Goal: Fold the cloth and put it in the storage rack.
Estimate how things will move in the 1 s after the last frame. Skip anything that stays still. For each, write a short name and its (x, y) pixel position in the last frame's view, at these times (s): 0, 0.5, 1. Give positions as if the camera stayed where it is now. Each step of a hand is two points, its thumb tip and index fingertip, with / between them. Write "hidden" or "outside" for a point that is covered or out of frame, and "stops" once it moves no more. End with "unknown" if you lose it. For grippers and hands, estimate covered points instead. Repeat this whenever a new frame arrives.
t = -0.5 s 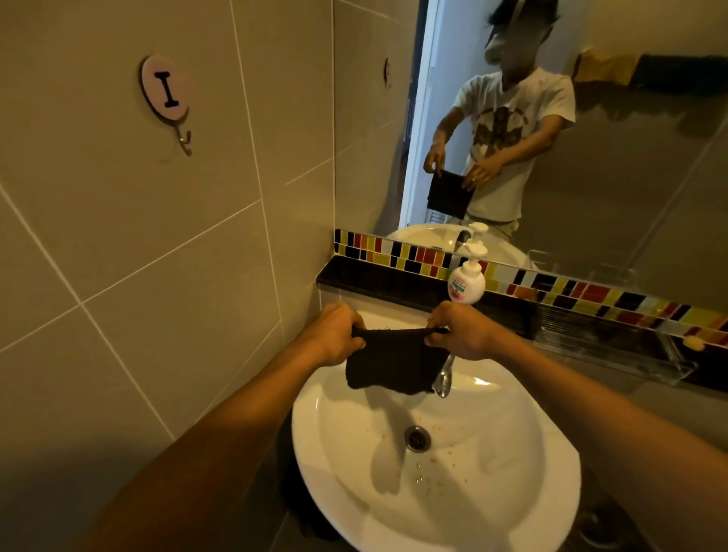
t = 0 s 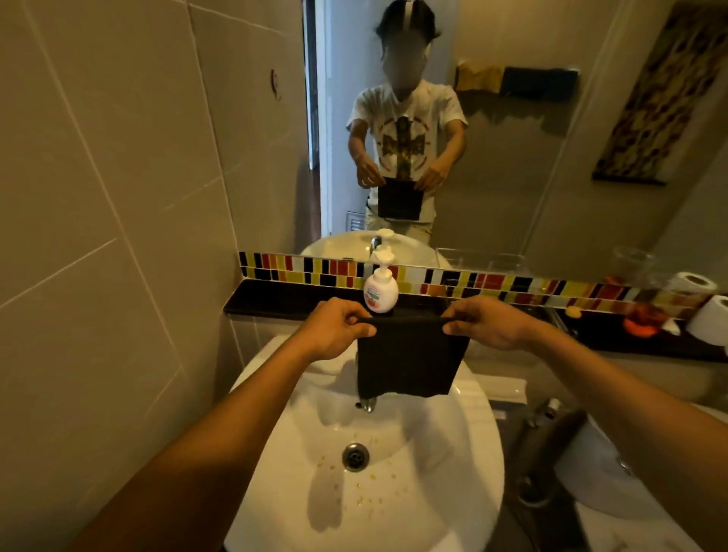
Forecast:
black cloth: (409, 356) (496, 321) (504, 264)
left hand: (374, 329)/(376, 321) (462, 296)/(462, 296) (476, 260)/(478, 257)
right hand: (446, 327)/(437, 328) (532, 301)/(527, 304) (536, 262)/(529, 258)

